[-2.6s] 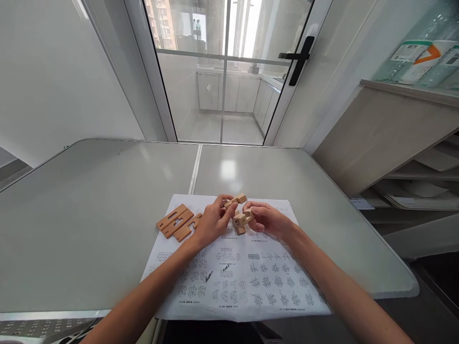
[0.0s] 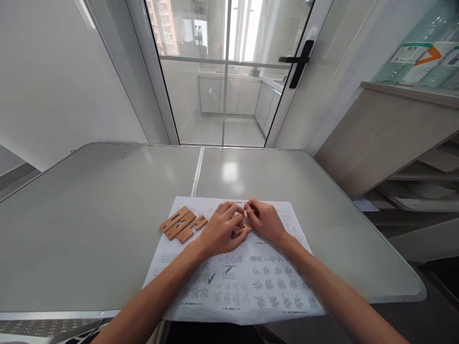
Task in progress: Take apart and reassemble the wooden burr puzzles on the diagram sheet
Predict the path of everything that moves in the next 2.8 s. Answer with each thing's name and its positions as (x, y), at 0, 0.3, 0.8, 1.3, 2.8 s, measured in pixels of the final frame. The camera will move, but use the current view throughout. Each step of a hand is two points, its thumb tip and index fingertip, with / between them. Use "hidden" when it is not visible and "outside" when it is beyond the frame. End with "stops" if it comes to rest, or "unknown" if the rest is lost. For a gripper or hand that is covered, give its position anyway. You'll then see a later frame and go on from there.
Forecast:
left hand: (249, 229)/(243, 231) (247, 225)/(244, 230) (255, 234)/(248, 232) (258, 240)/(253, 233) (237, 218)/(245, 212)

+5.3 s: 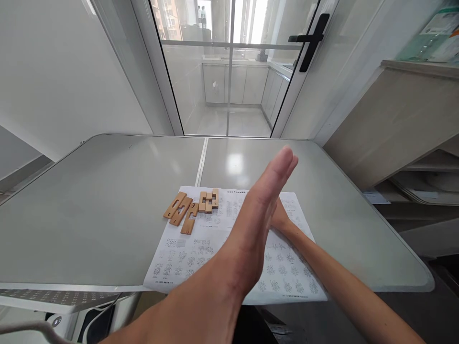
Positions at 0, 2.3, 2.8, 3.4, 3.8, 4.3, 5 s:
flat brown wooden piece with closed slot: (174, 204) (174, 204) (174, 204) (181, 202) (188, 226) (236, 229) (258, 228)
flat brown wooden piece with notched slot: (181, 210) (181, 210) (181, 210) (190, 208) (199, 232) (247, 240) (272, 241)
flat brown wooden piece with open side notch: (189, 219) (189, 219) (189, 219) (194, 213) (199, 246) (245, 257) (275, 261)
left hand: (267, 221)/(268, 203) (290, 267)/(265, 187) (206, 225)/(203, 214) (189, 227)/(184, 204) (192, 261)/(191, 230) (231, 268)/(235, 236) (248, 236)/(241, 222)

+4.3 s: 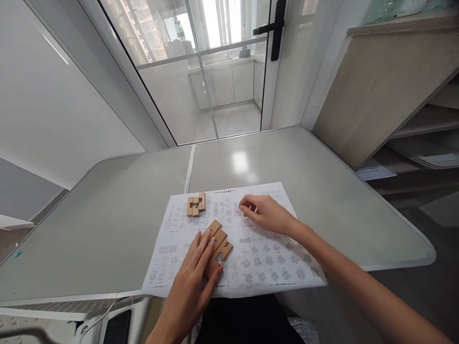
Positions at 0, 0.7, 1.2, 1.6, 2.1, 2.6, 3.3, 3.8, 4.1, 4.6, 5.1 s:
flat brown wooden piece with closed slot: (212, 231) (234, 227) (230, 228) (225, 227) (225, 236) (231, 252) (229, 266) (224, 283) (218, 289) (235, 307) (240, 301)
flat brown wooden piece with notched slot: (218, 240) (238, 239) stops
flat brown wooden piece with open side notch: (221, 256) (243, 256) (242, 260) (251, 262) (249, 259) (250, 271) (246, 282) (242, 295) (237, 299) (235, 293) (238, 289)
left hand: (217, 268)/(216, 237) (227, 235)/(223, 223) (226, 234)/(221, 235) (220, 232)/(217, 238) (221, 243)/(220, 233) (225, 268)/(226, 251) (224, 279)/(226, 259) (226, 289)/(235, 258) (222, 290)/(231, 260) (238, 309)/(245, 275) (238, 305)/(250, 273)
right hand: (244, 208)/(242, 214) (252, 263)/(243, 251) (250, 266)/(245, 252) (255, 268)/(262, 271) (255, 253)/(254, 277) (255, 268)/(247, 289) (252, 279)/(245, 301) (253, 300)/(245, 321) (248, 305)/(234, 318) (249, 303)/(229, 304) (250, 299)/(230, 301)

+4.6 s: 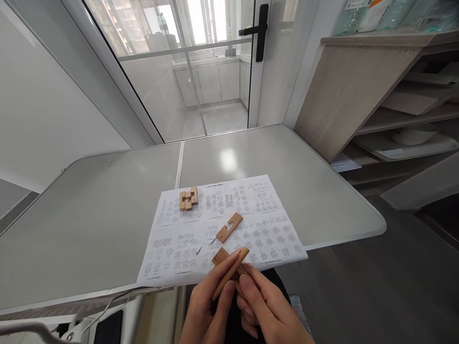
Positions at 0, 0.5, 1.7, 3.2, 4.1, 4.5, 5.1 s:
flat brown wooden piece with closed slot: (231, 272) (234, 269) (260, 242) (250, 256) (242, 274) (242, 276) (249, 281)
flat brown wooden piece with notched slot: (229, 227) (229, 227) (229, 226) (252, 255) (254, 263) (251, 263) (257, 266)
flat brown wooden piece with open side notch: (229, 267) (232, 263) (261, 246) (252, 259) (249, 275) (246, 274) (254, 278)
left hand: (232, 283)/(238, 255) (232, 280)/(242, 252) (227, 231)/(222, 230) (232, 256)/(233, 269) (235, 268)/(235, 279) (234, 271)/(231, 284) (242, 276)/(239, 291)
right hand: (242, 273)/(224, 281) (243, 270)/(224, 279) (268, 245)/(255, 255) (260, 261)/(264, 287) (259, 274)/(249, 302) (257, 270)/(238, 273) (266, 267)/(255, 259)

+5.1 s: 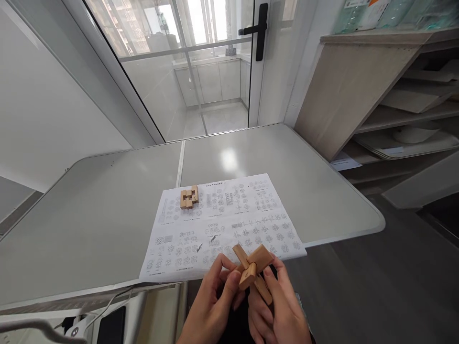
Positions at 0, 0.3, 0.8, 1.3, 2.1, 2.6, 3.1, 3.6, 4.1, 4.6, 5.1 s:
flat brown wooden piece with closed slot: (248, 276) (255, 287) (245, 273) (263, 204) (265, 181) stops
flat brown wooden piece with notched slot: (256, 262) (265, 270) (254, 257) (266, 202) (267, 181) (263, 179) stops
flat brown wooden piece with open side notch: (252, 273) (257, 281) (249, 268) (264, 206) (267, 183) (261, 182) stops
pale notched wooden block: (184, 199) (184, 199) (184, 199) (184, 199) (184, 199) (184, 199) (184, 199) (184, 199) (200, 213) (221, 232) (220, 234)
pale notched wooden block: (189, 199) (189, 199) (189, 199) (189, 199) (189, 199) (189, 199) (189, 199) (189, 199) (201, 207) (223, 239) (207, 248)
pale notched wooden block: (195, 194) (195, 194) (195, 194) (195, 194) (195, 194) (195, 194) (195, 194) (195, 194) (207, 201) (242, 232) (241, 234)
left hand: (241, 271)/(238, 286) (246, 279)/(244, 293) (241, 272)/(246, 282) (205, 240)/(208, 231) (207, 237)/(210, 238) (206, 237)/(209, 239) (205, 235)/(208, 238) (195, 202)/(185, 192) (209, 208)/(210, 196) (237, 249)/(231, 217) (226, 247)/(222, 221)
right hand: (264, 263)/(254, 255) (271, 264)/(263, 260) (263, 255)/(255, 252) (271, 204)/(276, 200) (269, 181)/(274, 180) (268, 188)/(276, 186) (257, 213)/(255, 217) (255, 213)/(253, 219) (255, 213)/(253, 218) (256, 213)/(254, 216) (247, 225)/(246, 222)

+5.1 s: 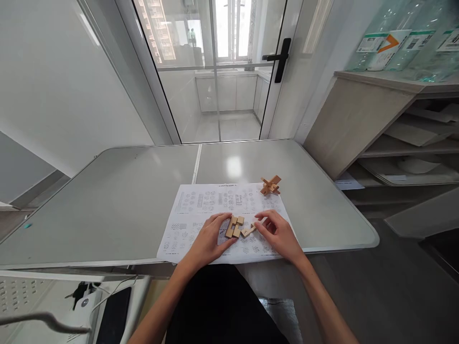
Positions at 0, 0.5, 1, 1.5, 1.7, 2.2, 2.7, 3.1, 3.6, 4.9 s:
pale notched wooden block: (230, 226) (221, 228) (211, 239) (216, 239) (220, 242) (221, 247) (222, 253) (224, 258) (224, 256) (207, 232)
pale notched wooden block: (238, 226) (238, 226) (238, 226) (238, 226) (238, 226) (238, 226) (238, 226) (238, 226) (238, 226) (227, 224)
pale notched wooden block: (249, 229) (248, 225) (249, 216) (225, 237) (223, 241) (222, 239) (224, 244) (225, 249) (225, 247) (206, 226)
left hand: (235, 239)/(234, 216) (231, 243)/(223, 213) (200, 262)/(219, 223) (222, 251)/(212, 221) (227, 258)/(218, 224) (227, 265)/(219, 229) (231, 277)/(221, 232) (232, 284)/(223, 235) (235, 282)/(220, 235) (213, 243)/(204, 220)
right hand: (256, 221)/(255, 220) (253, 227)/(250, 223) (252, 224)/(252, 217) (230, 244)/(227, 235) (231, 246)/(228, 237) (233, 245)/(228, 237) (234, 250)/(228, 243) (236, 255)/(232, 249) (237, 251)/(230, 245) (228, 233)/(232, 216)

